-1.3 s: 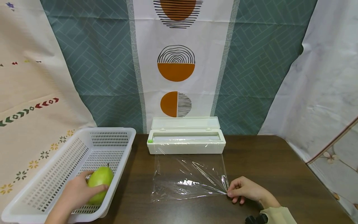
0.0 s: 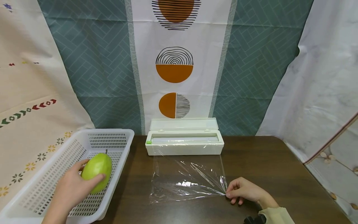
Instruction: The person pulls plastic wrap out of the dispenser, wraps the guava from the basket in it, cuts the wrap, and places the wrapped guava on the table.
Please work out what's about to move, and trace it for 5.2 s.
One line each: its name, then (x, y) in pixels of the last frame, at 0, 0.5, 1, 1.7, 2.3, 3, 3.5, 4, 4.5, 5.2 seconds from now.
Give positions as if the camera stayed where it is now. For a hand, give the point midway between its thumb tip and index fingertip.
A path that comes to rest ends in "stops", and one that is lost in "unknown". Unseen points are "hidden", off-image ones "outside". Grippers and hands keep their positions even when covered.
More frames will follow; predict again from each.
green guava: (97, 172) (103, 167) (111, 163) (126, 159) (140, 158) (152, 157) (158, 157) (164, 158) (170, 159) (177, 161)
left hand: (94, 167) (102, 162) (108, 158) (124, 155) (137, 155) (149, 155) (156, 155) (161, 157) (168, 158) (175, 160)

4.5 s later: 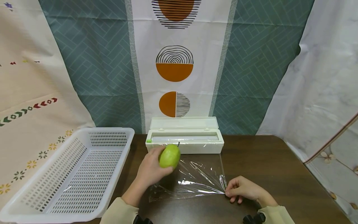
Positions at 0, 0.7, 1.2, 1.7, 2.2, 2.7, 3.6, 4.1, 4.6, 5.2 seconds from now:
green guava: (169, 158) (177, 159) (182, 159) (187, 160) (192, 161) (195, 162) (194, 166) stops
left hand: (167, 157) (175, 159) (181, 160) (185, 160) (190, 161) (192, 164) (192, 166) (190, 167) (182, 170) (176, 179)

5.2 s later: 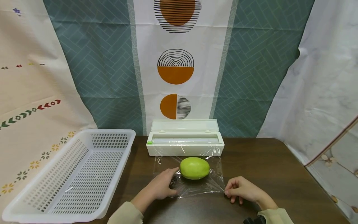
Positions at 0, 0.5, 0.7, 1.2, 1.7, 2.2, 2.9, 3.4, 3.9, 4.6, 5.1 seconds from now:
clear plastic wrap sheet: (190, 177) (190, 177) (190, 176) (190, 176) (190, 174) (190, 172) (189, 169) (189, 167) stops
left hand: (177, 181) (170, 197) (168, 200) (167, 199) (167, 194) (168, 189) (169, 183) (168, 180) (169, 176) stops
right hand: (224, 194) (224, 194) (224, 194) (225, 194) (225, 193) (225, 189) (225, 184) (224, 181) (225, 175) (225, 170) (214, 168)

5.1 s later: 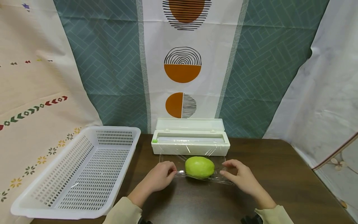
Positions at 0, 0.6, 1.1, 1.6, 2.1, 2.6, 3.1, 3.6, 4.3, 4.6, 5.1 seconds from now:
green guava: (200, 167) (200, 167) (199, 167) (198, 167) (198, 167) (199, 166) (198, 166) (198, 165) (197, 163) stops
left hand: (174, 174) (175, 173) (174, 173) (173, 172) (180, 169) (196, 163) (196, 162) (196, 161) (194, 158) stops
right hand: (220, 169) (198, 173) (198, 168) (198, 168) (197, 165) (196, 163) (196, 162) (196, 159) (198, 175) (199, 174) (198, 170)

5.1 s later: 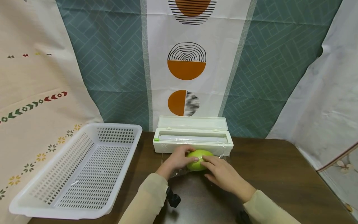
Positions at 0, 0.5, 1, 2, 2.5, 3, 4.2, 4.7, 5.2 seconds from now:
green guava: (200, 160) (201, 160) (201, 161) (198, 156) (200, 157) (202, 155) (201, 154) stops
clear plastic wrap sheet: (198, 160) (199, 160) (198, 160) (197, 156) (199, 156) (201, 155) (200, 154) (200, 152) (199, 151)
left hand: (196, 155) (198, 163) (197, 161) (195, 153) (198, 156) (197, 152) stops
right hand: (201, 170) (203, 170) (202, 167) (200, 159) (200, 157) (200, 154) (199, 153) stops

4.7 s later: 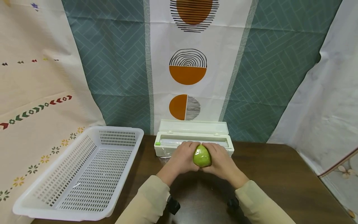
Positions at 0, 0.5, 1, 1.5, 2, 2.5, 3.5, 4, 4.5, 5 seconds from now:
green guava: (202, 156) (201, 154) (201, 156) (200, 158) (200, 159) (200, 161) (200, 163) stops
left hand: (199, 156) (199, 155) (199, 158) (199, 161) (200, 163) (199, 165) (199, 167) (199, 169) (198, 172) (197, 166)
right hand: (200, 156) (199, 155) (199, 159) (198, 161) (198, 162) (197, 164) (196, 168) stops

